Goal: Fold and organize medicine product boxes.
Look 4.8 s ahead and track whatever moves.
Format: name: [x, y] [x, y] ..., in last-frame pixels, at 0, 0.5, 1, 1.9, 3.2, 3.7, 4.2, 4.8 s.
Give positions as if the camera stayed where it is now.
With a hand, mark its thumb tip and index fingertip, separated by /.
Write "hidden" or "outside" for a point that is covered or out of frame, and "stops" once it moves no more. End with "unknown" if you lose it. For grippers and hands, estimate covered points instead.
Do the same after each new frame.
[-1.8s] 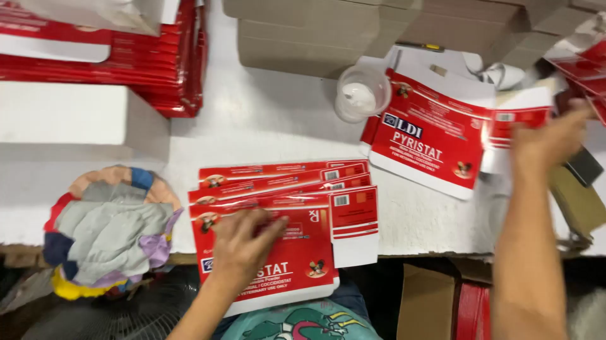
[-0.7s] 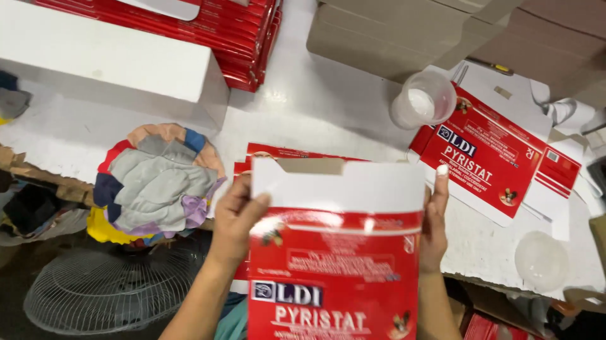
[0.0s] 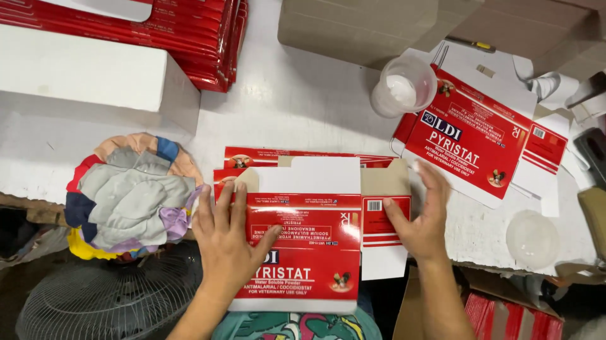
red Pyristat medicine box: [311, 234] [308, 235] [309, 232] [328, 264] [345, 273] [342, 277] [354, 278] [340, 267]
left hand: [276, 226]/[239, 185] [275, 223]/[230, 188] [274, 226]/[227, 198] [277, 219]/[279, 208] [316, 254]/[273, 198] [314, 257]/[273, 192] [314, 257]/[271, 189] [306, 253]/[290, 213]
right hand: [385, 200]/[417, 163] [319, 216]/[326, 174] [297, 221]/[292, 189] [401, 208]/[425, 173] [366, 197]/[359, 163] [358, 214]/[343, 169] [355, 221]/[324, 190] [393, 236]/[406, 175]

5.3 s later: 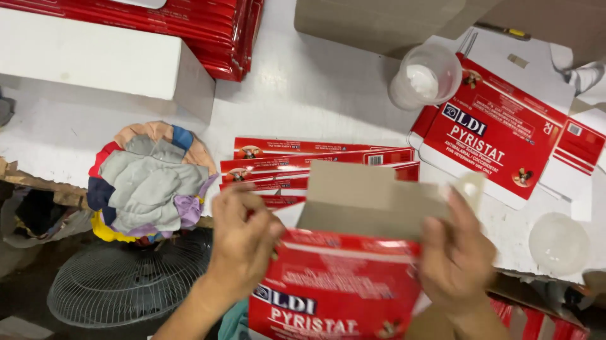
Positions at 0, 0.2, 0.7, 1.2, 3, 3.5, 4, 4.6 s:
red Pyristat medicine box: [346, 260] [316, 229] [333, 234] [335, 255] [317, 236] hidden hidden hidden
red Pyristat medicine box: [509, 135] [509, 135] [509, 135] [509, 135] [574, 143] [358, 218] [341, 258] [324, 226]
left hand: [279, 225]/[274, 227] [291, 204]/[268, 174] [320, 216]/[284, 164] [311, 235]/[265, 195] [315, 220]/[323, 197] [238, 221]/[253, 185] [259, 200]/[256, 182] [260, 208]/[234, 166]
right hand: [431, 223]/[450, 195] [369, 172]/[399, 147] [425, 210]/[475, 157] [469, 213]/[470, 167] [595, 138]/outside [497, 209]/[602, 155] [423, 201]/[448, 155] [411, 210]/[452, 152]

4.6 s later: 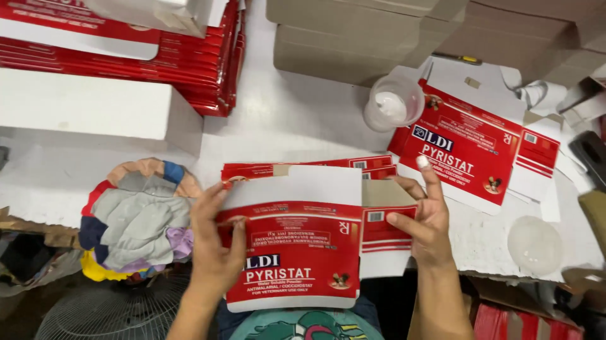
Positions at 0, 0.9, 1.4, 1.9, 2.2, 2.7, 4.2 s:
red Pyristat medicine box: [312, 238] [320, 240] [318, 242] [321, 243] [322, 242] [302, 243] [329, 254]
left hand: [253, 227]/[227, 190] [285, 240]/[244, 197] [285, 240]/[249, 199] [283, 237]/[236, 201] [281, 239]/[236, 202] [257, 241]/[234, 214] [310, 247]/[251, 196]
right hand: [390, 217]/[420, 163] [414, 143]/[415, 117] [392, 206]/[407, 182] [297, 226]/[285, 190] [275, 212]/[257, 189] [381, 208]/[417, 171] [445, 210]/[452, 177]

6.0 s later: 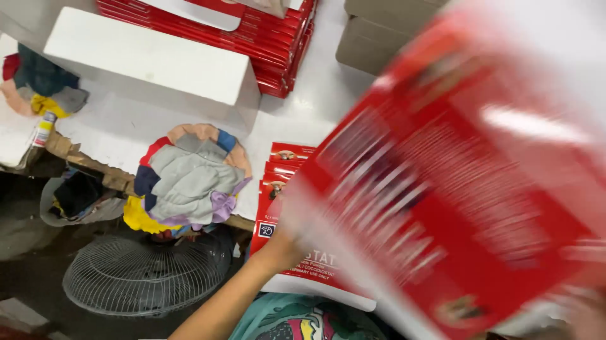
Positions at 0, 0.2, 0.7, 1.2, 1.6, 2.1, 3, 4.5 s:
red Pyristat medicine box: [464, 189] [321, 237] [355, 272] [350, 272] [334, 229] [347, 233] [347, 231] [339, 235]
left hand: [321, 219]/[329, 199] [267, 221]/[272, 205] [279, 201]/[297, 205] [263, 192]/[288, 194] [273, 202]/[257, 164] [322, 231]/[279, 176] [318, 231]/[278, 178] [305, 220]/[274, 184]
right hand: [500, 241]/[587, 189] [433, 220]/[489, 175] [469, 221]/[446, 191] [475, 225]/[427, 201] [425, 220]/[468, 174] [452, 164]/[485, 132] [439, 219]/[460, 184] [423, 206]/[468, 174]

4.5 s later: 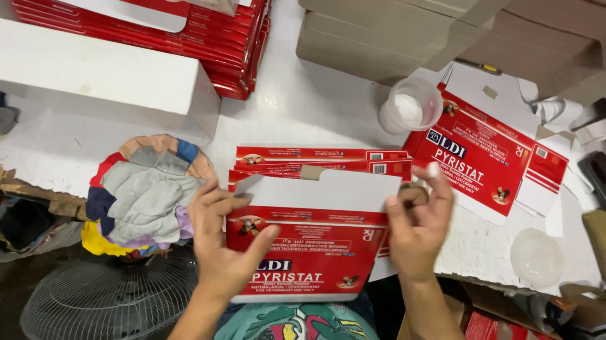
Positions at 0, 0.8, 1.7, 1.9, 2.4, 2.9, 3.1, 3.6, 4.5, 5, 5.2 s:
red Pyristat medicine box: [312, 238] [318, 239] [323, 242] [327, 255] [303, 245] [301, 251] [302, 252] [306, 249] [313, 239] stops
red Pyristat medicine box: [485, 151] [485, 151] [485, 151] [485, 151] [485, 151] [485, 151] [485, 151] [485, 151] [476, 159] [488, 160] [583, 123]
left hand: [275, 229]/[239, 195] [253, 204]/[250, 197] [298, 235]/[237, 178] [298, 241]/[237, 189] [281, 197]/[257, 169] [302, 221]/[265, 171] [303, 219]/[264, 172] [299, 221]/[260, 172] [307, 231]/[324, 209] [310, 227]/[325, 205] [317, 226]/[325, 204]
right hand: [392, 200]/[430, 165] [361, 183]/[367, 158] [440, 206]/[454, 177] [444, 218]/[443, 183] [383, 205]/[399, 176] [374, 210]/[396, 184] [364, 221]/[380, 188] [390, 213]/[417, 178] [506, 165]/[590, 156] [593, 165]/outside outside

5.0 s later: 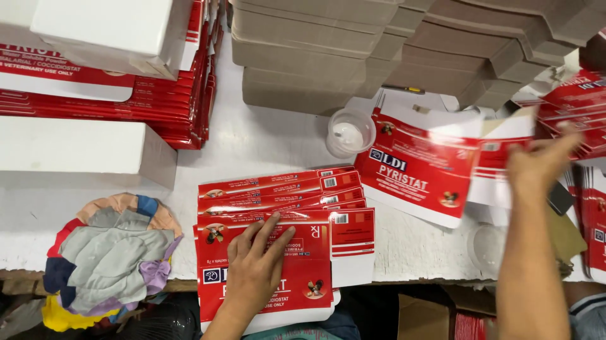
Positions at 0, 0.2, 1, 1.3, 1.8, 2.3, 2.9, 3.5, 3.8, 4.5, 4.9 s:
red Pyristat medicine box: [440, 162] [506, 119] [268, 276] [285, 289] [314, 295] [295, 266] [295, 265] [298, 262] [299, 257] [295, 258] [293, 259]
left hand: [281, 252]/[290, 228] [286, 250]/[290, 227] [189, 282]/[190, 267] [214, 252]/[219, 229] [217, 257]/[233, 261] [237, 255]/[211, 223] [269, 267]/[222, 222] [270, 269]/[224, 223] [270, 265]/[221, 222] [272, 262]/[219, 226] [268, 262]/[216, 229]
right hand: [523, 153]/[556, 138] [571, 168]/[601, 157] [362, 226]/[384, 180] [391, 215]/[392, 183] [397, 225]/[363, 204] [365, 238]/[393, 181] [370, 167]/[388, 130] [374, 164]/[373, 135] [380, 218]/[388, 183] [309, 243]/[300, 211] [254, 234]/[241, 213]

